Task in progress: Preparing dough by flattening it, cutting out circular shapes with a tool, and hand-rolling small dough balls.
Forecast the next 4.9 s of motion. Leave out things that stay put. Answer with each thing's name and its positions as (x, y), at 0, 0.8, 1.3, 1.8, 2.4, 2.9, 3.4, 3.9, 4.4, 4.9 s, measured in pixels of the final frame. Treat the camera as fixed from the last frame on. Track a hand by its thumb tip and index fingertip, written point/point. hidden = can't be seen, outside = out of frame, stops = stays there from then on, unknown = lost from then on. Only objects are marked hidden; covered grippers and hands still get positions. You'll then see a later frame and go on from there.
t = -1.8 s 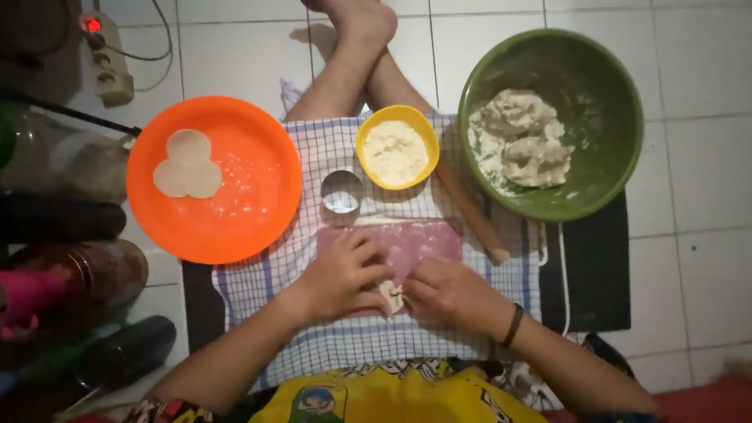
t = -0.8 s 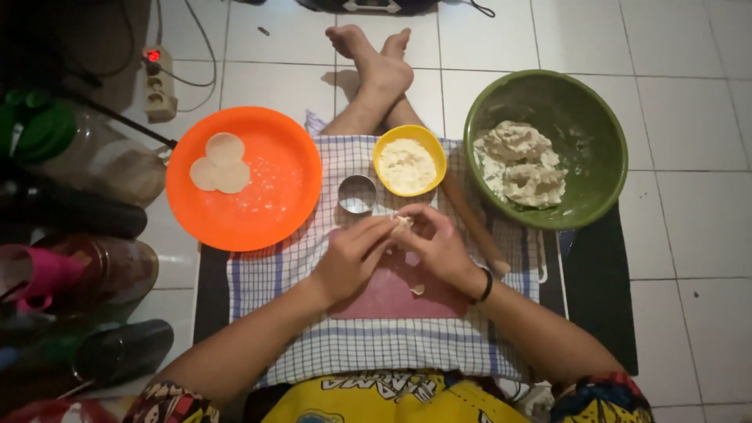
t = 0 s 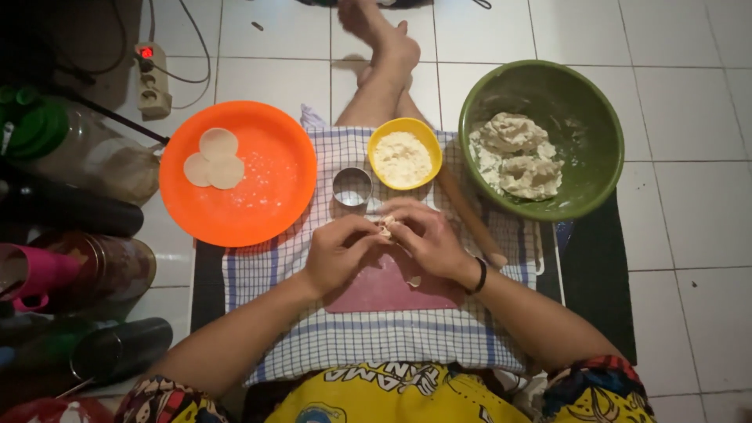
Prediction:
small piece of white dough: (385, 227) (381, 229) (379, 229) (381, 226) (378, 225) (386, 229) (391, 239) (386, 239) (388, 249) (383, 249)
left hand: (389, 240)/(382, 232) (389, 237)/(379, 234) (384, 242)/(378, 221) (379, 237)/(378, 225) (378, 227)/(378, 218) (391, 250)/(384, 223) (391, 250)/(390, 234) (387, 240)/(380, 235) (396, 266)/(396, 233) (390, 250)/(389, 242)
right hand: (383, 227)/(378, 223) (386, 233)/(374, 227) (383, 235)/(371, 225) (386, 235)/(378, 222) (382, 236)/(377, 217) (386, 234)/(382, 223) (385, 242)/(384, 244) (381, 256)/(375, 244) (380, 251)/(397, 265) (383, 248)/(397, 264)

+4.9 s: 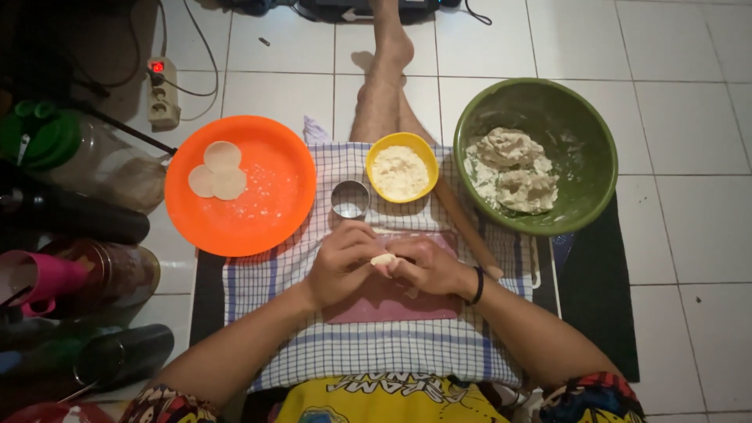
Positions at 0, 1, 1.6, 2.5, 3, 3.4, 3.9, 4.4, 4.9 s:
small piece of white dough: (383, 260) (381, 272) (383, 267) (389, 266) (393, 260) (397, 251) (383, 249) stops
left hand: (389, 261)/(388, 253) (387, 276)/(398, 260) (389, 281)/(396, 252) (386, 269)/(389, 254) (386, 265)/(403, 250) (390, 264)/(398, 226) (395, 268)/(398, 232) (382, 249)/(391, 236) (381, 249)/(391, 236)
right hand: (383, 259)/(397, 275) (381, 271)/(375, 281) (378, 269)/(391, 292) (382, 267)/(382, 277) (382, 263)/(382, 272) (389, 255)/(398, 273) (384, 248)/(391, 269) (390, 245)/(387, 273) (389, 266)/(372, 254)

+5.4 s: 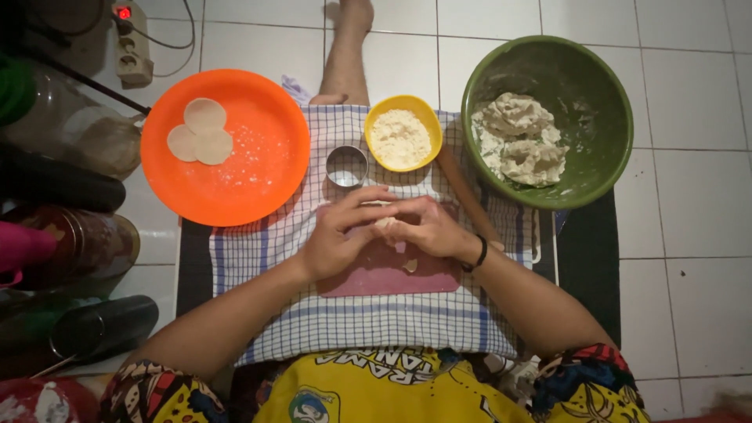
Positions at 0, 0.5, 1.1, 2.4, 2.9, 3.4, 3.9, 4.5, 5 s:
small piece of white dough: (383, 223) (382, 226) (381, 230) (383, 228) (383, 223) (380, 230) (375, 239) stops
left hand: (390, 226)/(400, 210) (398, 250)/(401, 216) (390, 236)/(391, 215) (388, 233)/(403, 210) (370, 213)/(394, 203) (367, 211)/(390, 202) stops
right hand: (384, 232)/(372, 226) (379, 235)/(384, 237) (387, 255)/(376, 232) (387, 225)/(371, 225) (388, 218)/(385, 241) (378, 231)/(370, 237) (379, 245)/(368, 236) (378, 243)/(364, 225) (377, 261)/(365, 232)

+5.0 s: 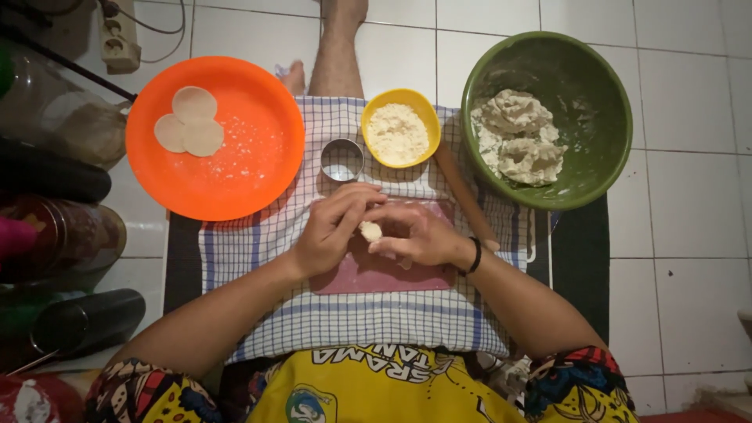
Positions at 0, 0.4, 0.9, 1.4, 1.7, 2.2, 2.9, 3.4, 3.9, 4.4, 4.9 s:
right hand: (374, 255)/(362, 224) (372, 249)/(370, 241) (373, 247)/(366, 237) (374, 240)/(368, 234) (377, 230)/(368, 229) (373, 232)/(359, 225) (373, 245)/(360, 234) (372, 240)/(363, 246) (369, 255)/(361, 240) (376, 233)/(366, 239) (375, 236)/(358, 238)

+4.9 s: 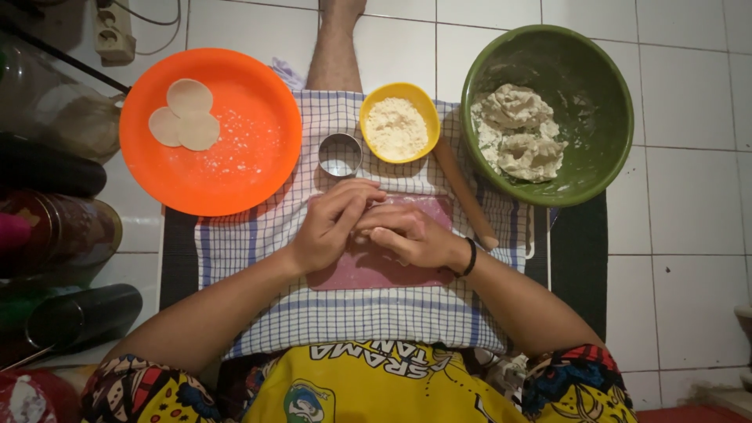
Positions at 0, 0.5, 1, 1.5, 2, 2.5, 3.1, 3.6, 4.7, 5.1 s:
small piece of white dough: (365, 233) (369, 235) (370, 246) (368, 228) (367, 233) (367, 233) (368, 232) hidden (381, 235) (382, 234)
right hand: (374, 232)/(357, 234) (370, 251)/(363, 229) (363, 258)/(369, 252) (367, 249)/(360, 220) (368, 246)/(360, 227) (367, 242)/(362, 243) (363, 249)/(357, 228) (364, 241)/(356, 244) (371, 239)/(375, 249) (371, 238)/(377, 248)

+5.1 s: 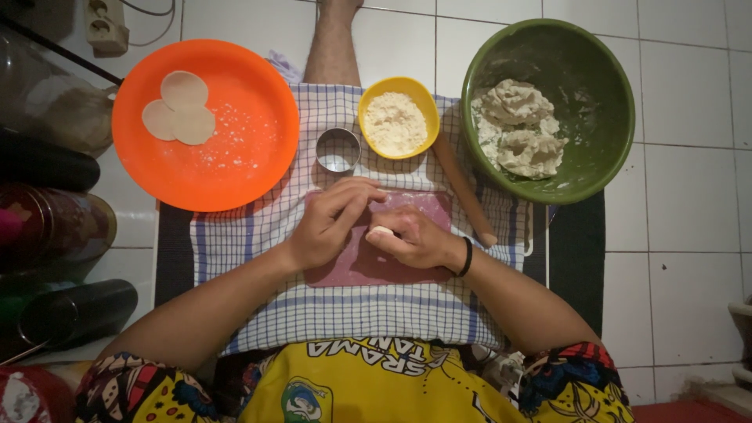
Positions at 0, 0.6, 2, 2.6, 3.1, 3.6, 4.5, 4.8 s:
small piece of white dough: (381, 231) (377, 231) (372, 220) (371, 221) (375, 219) (370, 217) (377, 217) (375, 222)
left hand: (362, 196)/(386, 198) (364, 197)/(384, 200) (376, 233)/(378, 212) (378, 232)/(388, 210) (370, 205)/(359, 232) (376, 217)/(367, 233) (375, 211)/(370, 226) (377, 210)/(373, 222)
right hand: (370, 236)/(376, 245) (370, 231)/(389, 249) (374, 223)/(376, 239) (379, 223)/(371, 233) (374, 219)/(378, 235) (374, 228)/(376, 238) (391, 209)/(392, 243) (374, 230)/(390, 242)

